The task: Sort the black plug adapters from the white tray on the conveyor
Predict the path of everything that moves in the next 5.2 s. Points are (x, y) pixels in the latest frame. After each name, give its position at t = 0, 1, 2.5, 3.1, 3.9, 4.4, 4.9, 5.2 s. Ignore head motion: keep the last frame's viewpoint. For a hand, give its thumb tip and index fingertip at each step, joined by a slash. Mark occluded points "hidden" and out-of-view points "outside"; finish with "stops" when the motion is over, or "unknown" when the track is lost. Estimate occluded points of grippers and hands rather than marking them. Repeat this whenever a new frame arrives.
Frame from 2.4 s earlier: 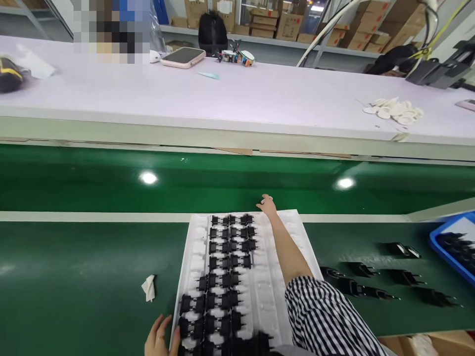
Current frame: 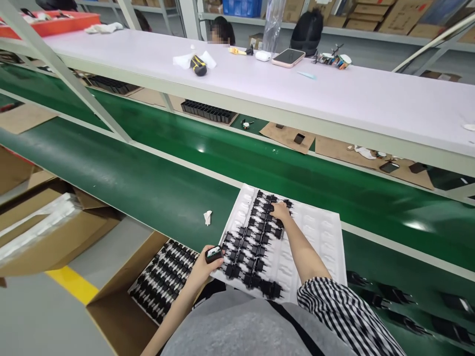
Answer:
black adapter body: (214, 254) (236, 238) (239, 246) (244, 253) outside outside hidden hidden
left hand: (224, 258)/(216, 249) (236, 240)/(241, 228) (244, 254)/(244, 241) (250, 264)/(250, 250) unknown
right hand: (270, 212)/(271, 204) (248, 238)/(242, 221) (244, 248)/(240, 242) (249, 260)/(242, 257) unknown

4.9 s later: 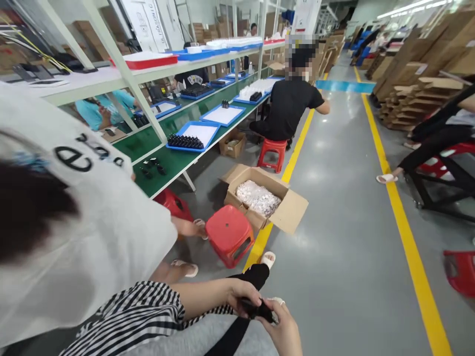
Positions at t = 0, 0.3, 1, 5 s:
black adapter body: (256, 310) (306, 233) (399, 196) outside
left hand: (259, 309)/(265, 312) (311, 231)/(313, 231) (396, 196)/(401, 196) outside
right hand: (262, 317)/(257, 304) (312, 238)/(303, 232) unknown

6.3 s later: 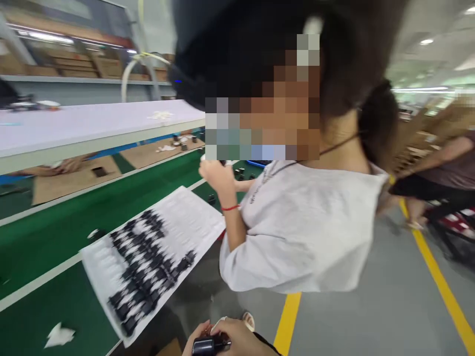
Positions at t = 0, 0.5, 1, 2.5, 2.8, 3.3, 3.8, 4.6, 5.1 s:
black adapter body: (206, 346) (324, 300) (327, 251) (280, 152) (268, 167) (259, 181) (259, 183) (253, 181) (253, 181)
black pronged plug piece: (189, 259) (189, 259) (189, 259) (189, 259) (189, 259) (189, 259) (189, 259) (189, 259) (201, 228)
left hand: (210, 319)/(217, 326) (319, 290)/(324, 299) (315, 241)/(316, 247) (267, 193)/(263, 196) (264, 186)/(255, 190) (262, 184)/(252, 184) (261, 184)/(253, 186) unknown

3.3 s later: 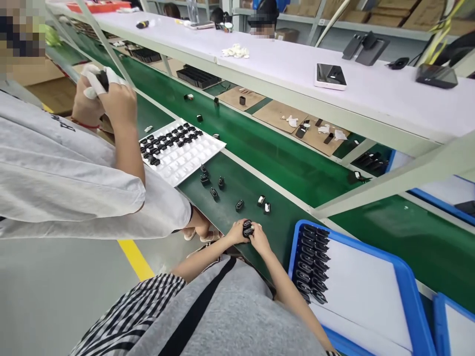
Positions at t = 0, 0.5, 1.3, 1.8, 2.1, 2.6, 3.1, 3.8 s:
black adapter body: (248, 232) (244, 231) (241, 219) stops
black pronged plug piece: (155, 159) (155, 159) (155, 159) (190, 168) (208, 173) (233, 180) (242, 190) (270, 205)
black adapter body with white insert: (267, 207) (263, 203) (265, 206) hidden hidden hidden (240, 167) hidden
black adapter body with white insert: (216, 136) (216, 136) (216, 136) (216, 136) (216, 136) (216, 136) (216, 136) (258, 164)
right hand: (252, 235)/(249, 223) (259, 205)/(268, 194) (264, 196)/(270, 195) unknown

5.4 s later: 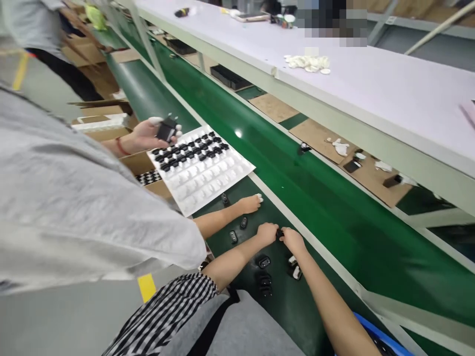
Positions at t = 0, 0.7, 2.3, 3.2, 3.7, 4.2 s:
black pronged plug piece: (279, 234) (269, 255) (294, 258) (295, 257) (284, 256) (266, 242)
left hand: (279, 234)/(279, 231) (266, 229)/(273, 238) (291, 258)/(290, 251) unknown
right hand: (282, 237)/(279, 234) (268, 264)/(263, 248) (294, 260)/(291, 250) (294, 259)/(292, 255) (283, 258)/(280, 249) (286, 242)/(285, 235)

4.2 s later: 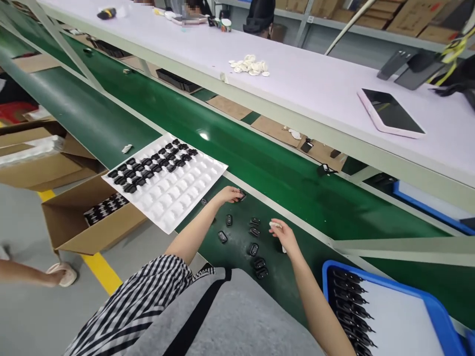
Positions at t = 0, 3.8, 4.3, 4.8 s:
black pronged plug piece: hidden hidden (131, 192) (173, 190)
left hand: (241, 196)/(240, 196) (120, 206)/(126, 204) (134, 191)/(134, 192) (160, 192)/(166, 190)

